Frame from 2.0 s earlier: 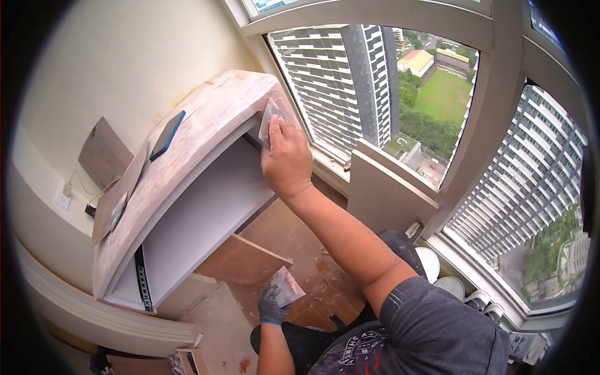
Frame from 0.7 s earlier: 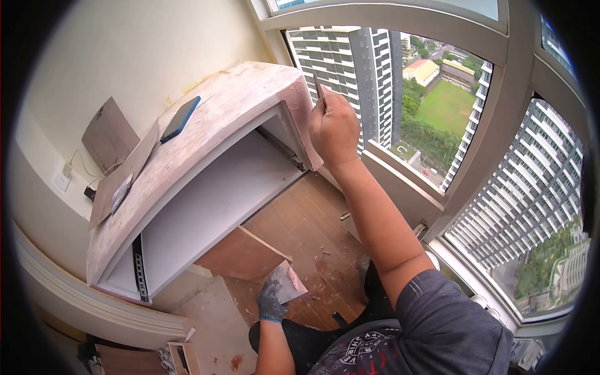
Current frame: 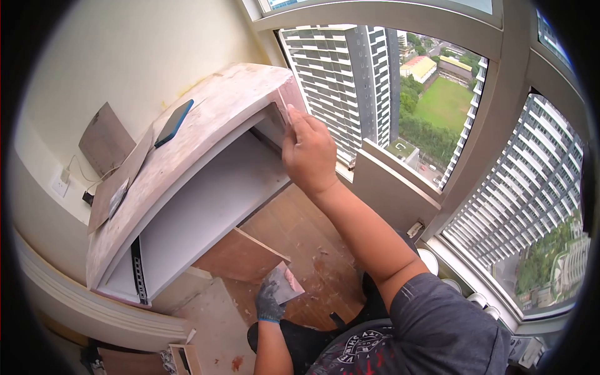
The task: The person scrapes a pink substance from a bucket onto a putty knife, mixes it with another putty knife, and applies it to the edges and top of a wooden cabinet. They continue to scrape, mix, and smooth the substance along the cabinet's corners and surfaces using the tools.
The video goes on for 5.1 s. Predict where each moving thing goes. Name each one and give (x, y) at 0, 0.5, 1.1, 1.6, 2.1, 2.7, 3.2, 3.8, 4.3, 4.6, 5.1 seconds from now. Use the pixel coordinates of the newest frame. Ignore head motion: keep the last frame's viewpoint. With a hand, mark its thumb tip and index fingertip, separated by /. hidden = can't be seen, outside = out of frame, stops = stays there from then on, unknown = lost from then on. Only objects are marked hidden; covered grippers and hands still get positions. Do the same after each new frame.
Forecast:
metal putty scraper blade: (285, 110) (304, 127) (319, 122) (302, 150) (336, 228) (347, 256) (327, 274) (352, 178) (318, 141) (326, 147) (324, 138)
metal putty scraper blade: (284, 283) (285, 283) (285, 283) (283, 284) (290, 270) (270, 268) (287, 288) stops
left hand: (284, 291)/(280, 281) (285, 289)/(281, 278) (284, 289)/(279, 278) (281, 289)/(276, 278) (278, 274)/(281, 250) (257, 277)/(257, 259) (292, 296)/(287, 286) (284, 293)/(284, 287) (287, 293)/(283, 289) stops
right hand: (288, 131)/(291, 109) (301, 143)/(305, 121) (323, 127)/(319, 123) (307, 164)/(305, 145) (346, 237)/(336, 226) (348, 252)/(344, 254) (332, 259)/(322, 261) (358, 173)/(350, 170) (320, 154)/(320, 137) (328, 159)/(328, 145) (328, 145)/(324, 137)

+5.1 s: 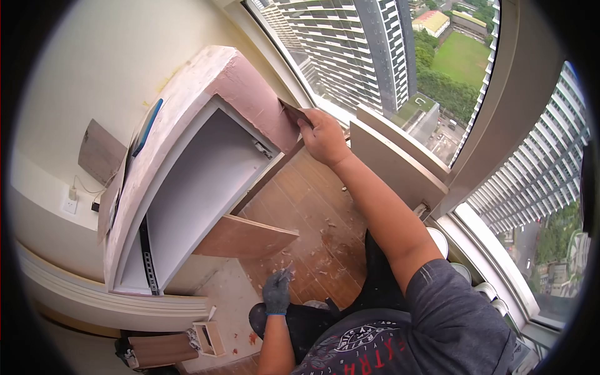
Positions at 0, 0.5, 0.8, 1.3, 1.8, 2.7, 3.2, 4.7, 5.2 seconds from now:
metal putty scraper blade: (295, 115) (301, 130) (300, 118) (282, 151) (303, 112) (291, 143) (256, 151) (299, 110) (278, 124)
left hand: (285, 276)/(285, 272) (284, 277)/(284, 272) (285, 277)/(283, 271) (286, 277)/(283, 271) (284, 278)/(283, 272) (283, 279)/(282, 272) (283, 278)/(282, 271) (276, 288)/(281, 284) (279, 285)/(280, 276)
right hand: (301, 123)/(297, 114) (304, 140)/(301, 125) (309, 124)/(305, 116) (285, 169)/(284, 148) (309, 119)/(306, 112) (292, 155)/(291, 135) (260, 169)/(259, 145) (298, 117)/(298, 107) (278, 136)/(279, 120)

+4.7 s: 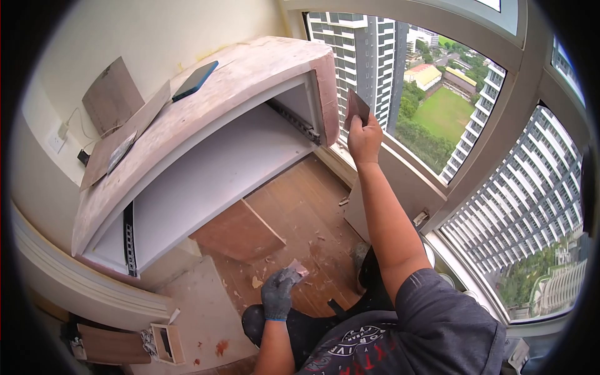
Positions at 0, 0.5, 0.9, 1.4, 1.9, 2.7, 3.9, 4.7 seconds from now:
metal putty scraper blade: (357, 112) (340, 117) (319, 127) (346, 114) (342, 119) (346, 115) (346, 130) (348, 142)
right hand: (357, 117)/(355, 110) (338, 126)/(340, 114) (316, 143)/(324, 122) (346, 123)/(348, 110) (341, 128)/(344, 113) (348, 122)/(347, 115) (349, 139)/(350, 128) (348, 142)/(349, 138)

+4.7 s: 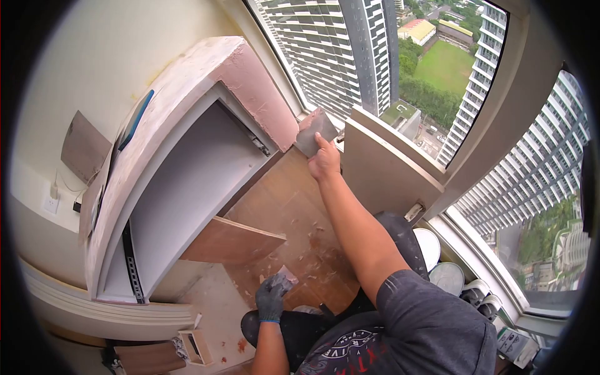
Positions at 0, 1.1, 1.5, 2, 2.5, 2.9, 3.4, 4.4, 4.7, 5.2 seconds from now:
metal putty scraper blade: (316, 133) (317, 173) (357, 151) (351, 150) (282, 235) (281, 229) (280, 234) (256, 59) (226, 86) (260, 49)
metal putty scraper blade: (284, 279) (261, 254) (301, 213) (284, 210) (261, 217) (197, 250) (219, 265) (244, 268) (250, 264) (245, 269)
left hand: (279, 285)/(279, 277) (253, 264)/(243, 240) (292, 216)/(290, 199) (274, 217)/(260, 203) (257, 241)/(255, 220) (176, 266)/(174, 245) (224, 286)/(210, 273) (245, 281)/(246, 268) (250, 277)/(250, 268) (247, 280)/(246, 271)
right hand: (315, 134)/(318, 127) (325, 175)/(319, 164) (367, 151)/(363, 144) (365, 146)/(355, 143) (308, 239)/(282, 229) (288, 232)/(277, 223) (286, 221)/(273, 221) (258, 71)/(257, 60) (238, 106)/(231, 77) (265, 57)/(263, 56)

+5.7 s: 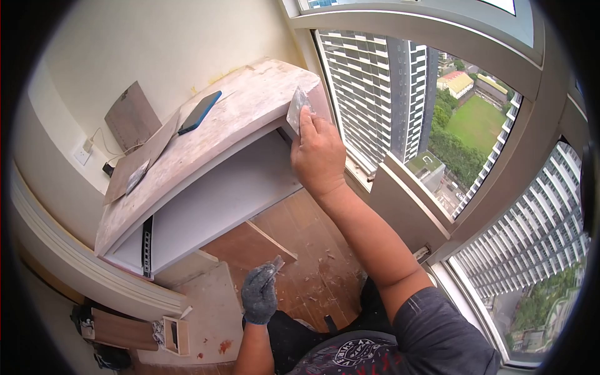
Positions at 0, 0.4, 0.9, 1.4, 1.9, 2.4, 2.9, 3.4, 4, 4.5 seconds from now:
metal putty scraper blade: (300, 112) (339, 102) (309, 119) (301, 202) (342, 153) (307, 137) (335, 135) (313, 141) (317, 133) (292, 138)
metal putty scraper blade: (273, 268) (268, 271) (268, 272) (252, 262) (268, 271) (259, 279) (266, 280) (270, 279) stops
left hand: (271, 279)/(273, 270) (267, 280)/(267, 272) (267, 280)/(267, 273) (249, 272)/(243, 258) (257, 275)/(255, 259) (248, 282)/(249, 268) (255, 284)/(255, 269) (258, 283)/(259, 268) (258, 283)/(258, 271) (262, 281)/(263, 271)
right hand: (301, 134)/(304, 108) (339, 118)/(340, 103) (313, 135)/(313, 113) (301, 209)/(294, 203) (342, 166)/(344, 149) (299, 155)/(313, 132) (331, 150)/(335, 139) (310, 156)/(316, 137) (312, 148)/(322, 128) (291, 161)/(295, 139)

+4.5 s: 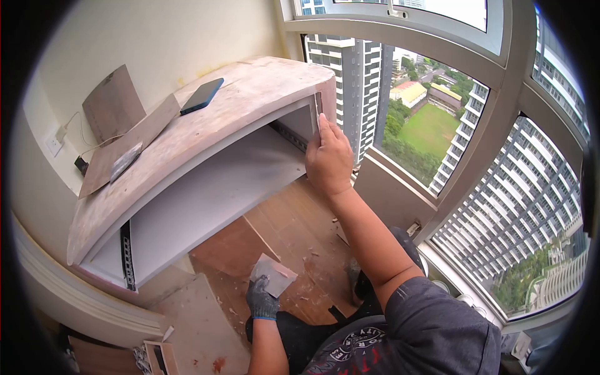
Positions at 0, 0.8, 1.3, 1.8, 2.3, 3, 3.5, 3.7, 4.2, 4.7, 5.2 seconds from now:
metal putty scraper blade: (319, 114) (314, 123) (322, 214) (321, 272) (314, 260) (313, 244) (378, 97) (364, 87) (335, 96) (333, 112) (328, 123)
metal putty scraper blade: (273, 276) (274, 274) (275, 266) (293, 249) (276, 262) (306, 232) (311, 81) (254, 26) (277, 48) stops
left hand: (264, 278)/(262, 269) (265, 279)/(261, 268) (263, 270)/(258, 255) (283, 258)/(288, 243) (259, 269)/(259, 250) (304, 249)/(309, 233) (297, 83)/(304, 76) (251, 25)/(251, 24) (274, 51)/(278, 46) stops
right hand: (318, 136)/(321, 116) (316, 136)/(320, 118) (330, 214)/(320, 209) (333, 278)/(319, 265) (332, 266)/(320, 254) (316, 237)/(307, 243) (389, 89)/(376, 97) (369, 86)/(363, 90) (341, 101)/(331, 92) (341, 117)/(330, 108) (333, 127)/(325, 119)

